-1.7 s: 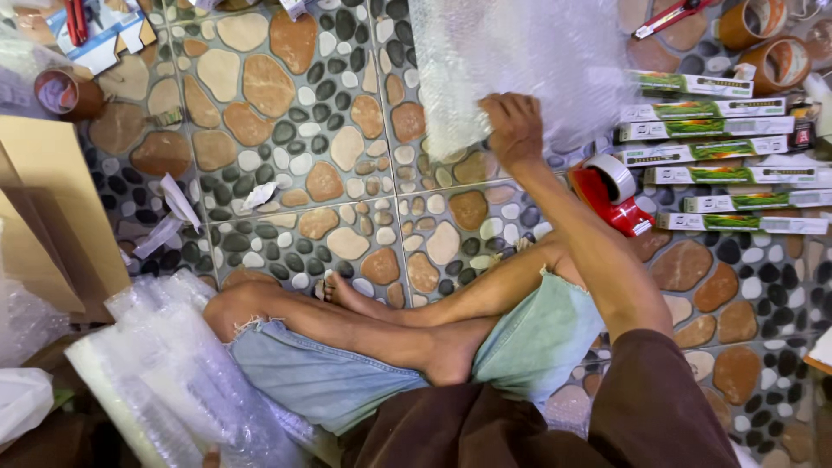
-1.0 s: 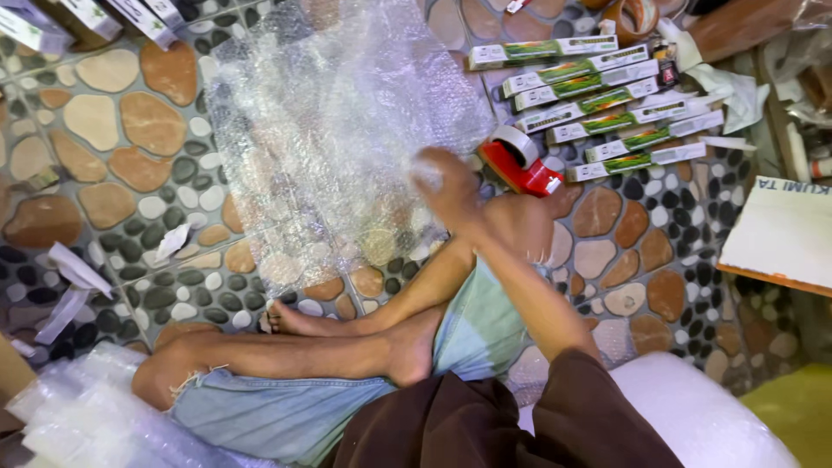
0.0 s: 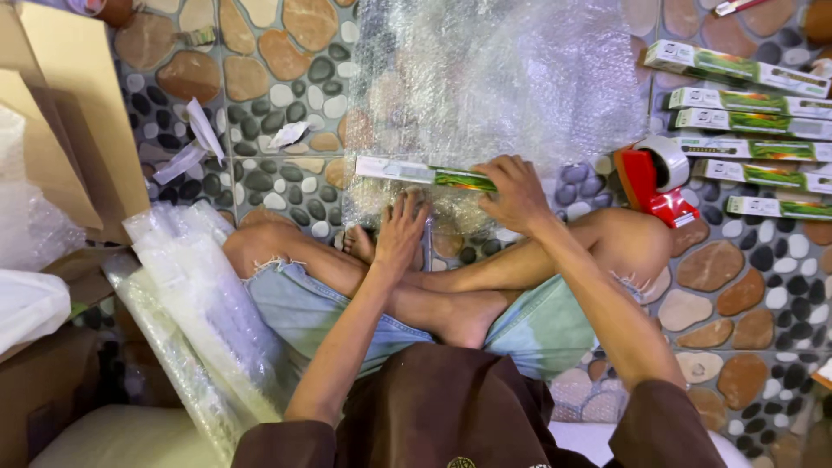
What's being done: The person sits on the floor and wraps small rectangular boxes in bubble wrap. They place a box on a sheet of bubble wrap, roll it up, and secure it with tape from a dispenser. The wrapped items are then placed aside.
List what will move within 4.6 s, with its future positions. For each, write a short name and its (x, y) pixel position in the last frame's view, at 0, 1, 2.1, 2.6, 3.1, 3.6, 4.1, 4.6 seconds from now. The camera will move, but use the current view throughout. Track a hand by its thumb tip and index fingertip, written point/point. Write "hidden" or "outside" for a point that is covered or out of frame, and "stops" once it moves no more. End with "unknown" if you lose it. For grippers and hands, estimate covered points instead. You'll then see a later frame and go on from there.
long green and white box: (438, 175) (439, 183) (417, 177) (423, 188) (406, 206) (411, 150) (405, 85) (373, 65)
clear bubble wrap sheet: (474, 110) (476, 80) (460, 76) (459, 83) (448, 103) (416, 93) (411, 58) (374, 64)
left hand: (416, 222)/(424, 207) (368, 194)/(367, 183) (332, 166)/(333, 170) (430, 206)/(411, 174) (425, 206)/(401, 193) (412, 153)/(398, 136) (409, 61)/(382, 26) (371, 69)/(382, 58)
right hand: (485, 196)/(477, 166) (527, 181)/(525, 170) (470, 197)/(475, 170) (468, 200)/(471, 172) (456, 208)/(467, 187) (409, 145)/(421, 109) (410, 123)/(418, 78) (373, 107)/(392, 96)

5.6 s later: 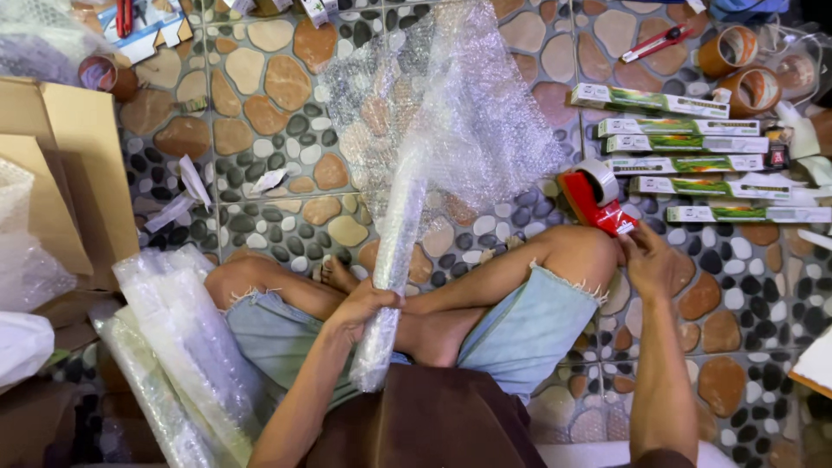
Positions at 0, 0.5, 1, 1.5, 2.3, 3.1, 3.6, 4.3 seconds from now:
long green and white box: (394, 260) (416, 265) (417, 268) (412, 260) (421, 254) (428, 231) (395, 189) (367, 173)
clear bubble wrap sheet: (394, 260) (414, 265) (416, 268) (411, 260) (420, 255) (425, 232) (391, 191) (365, 173)
left hand: (404, 300)/(399, 289) (433, 304)/(426, 287) (422, 312)/(420, 293) (422, 323)/(419, 295) (434, 300)/(428, 277) (458, 296)/(454, 265) (433, 238)/(422, 210) (414, 229)/(395, 209)
right hand: (616, 233)/(631, 218) (604, 227)/(610, 223) (630, 236)/(638, 240) (480, 230)/(494, 223) (626, 240)/(635, 253) (544, 216)/(549, 209) (624, 235)/(624, 231) (623, 248)/(631, 258)

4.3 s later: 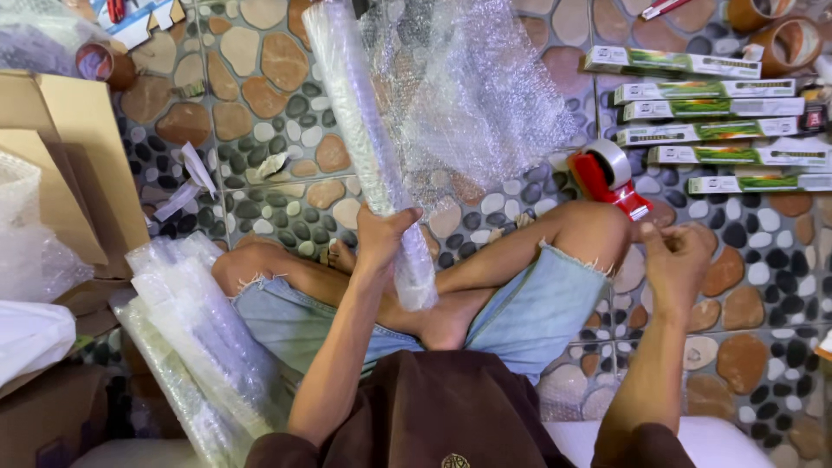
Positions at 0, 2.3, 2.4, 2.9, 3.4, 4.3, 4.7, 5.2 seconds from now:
long green and white box: (672, 62) (672, 62) (672, 62) (681, 58) (553, 67) (403, 211) (405, 206) (406, 214)
clear bubble wrap sheet: (370, 156) hidden hidden (208, 324) stops
clear bubble wrap sheet: (449, 91) (449, 91) (449, 91) (436, 95) (412, 116) (376, 146) (391, 128) (388, 141)
left hand: (420, 212)/(401, 192) (278, 319)/(235, 306) (353, 280)/(331, 255) (410, 242)/(415, 228) (420, 242)/(418, 238) (413, 243)/(412, 244) (404, 209)/(401, 212) (406, 207)/(404, 202)
right hand: (641, 228)/(650, 239) (635, 108)/(636, 98) (709, 121)/(710, 110) (668, 77)/(665, 53) (553, 103)/(554, 76) (402, 229)/(401, 205) (471, 208)/(471, 194) (456, 219)/(449, 200)

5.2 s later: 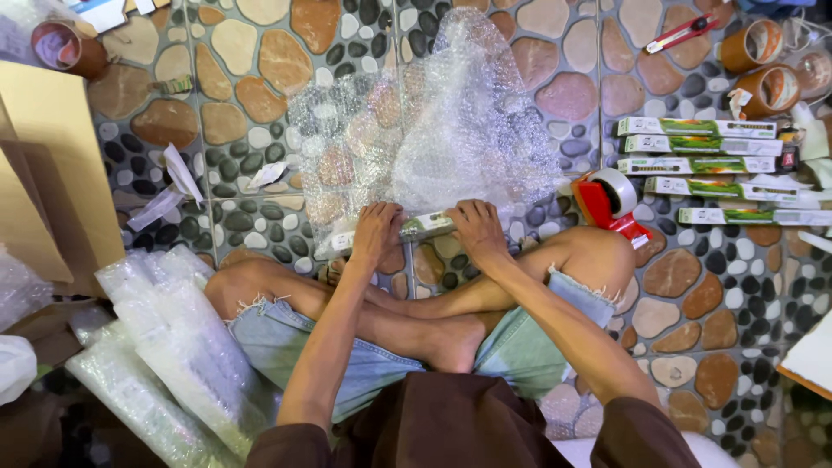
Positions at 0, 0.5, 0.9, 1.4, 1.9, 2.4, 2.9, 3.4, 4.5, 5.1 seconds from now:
long green and white box: (410, 227) (405, 232) (410, 219) (411, 217) (404, 221) (390, 214) (397, 191) (392, 137) (328, 236) (378, 239)
clear bubble wrap sheet: (403, 156) (400, 152) (416, 142) (416, 141) (411, 146) (399, 152) (400, 141) (394, 113) (336, 236) (386, 239)
left hand: (403, 217)/(401, 211) (272, 214)/(264, 214) (413, 241)/(397, 213) (400, 229)/(370, 208) (367, 231)/(336, 212) (374, 218)/(358, 196) (415, 189)/(395, 180) (403, 148)/(392, 134) (351, 284)/(347, 252) (406, 278)/(394, 254)
right hand: (454, 232)/(450, 213) (459, 234)/(454, 217) (453, 233)/(457, 210) (450, 232)/(463, 207) (445, 228)/(461, 212) (433, 193)/(467, 199) (468, 155)/(498, 149) (402, 159)/(409, 121) (679, 134)/(692, 117) (632, 227)/(632, 227)

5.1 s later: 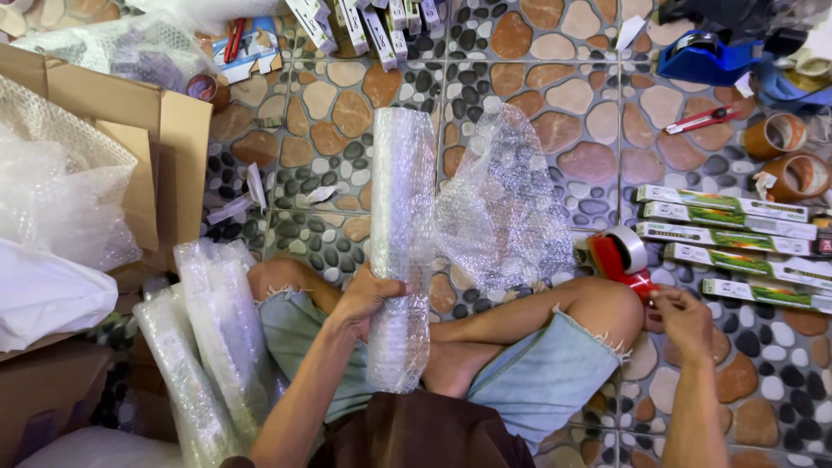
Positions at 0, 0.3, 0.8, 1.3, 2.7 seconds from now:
long green and white box: (394, 250) (404, 258) (422, 283) (453, 275) (488, 248)
clear bubble wrap sheet: (400, 250) (409, 258) (426, 284) (453, 275) (488, 248)
left hand: (414, 290)/(409, 271) (419, 301)/(416, 277) (443, 326)/(435, 295) (430, 352)/(433, 323) (461, 307)/(475, 295)
right hand: (653, 293)/(654, 293) (679, 316)/(689, 335) (438, 245)/(453, 241) (460, 236)/(464, 231) (679, 332)/(679, 322)

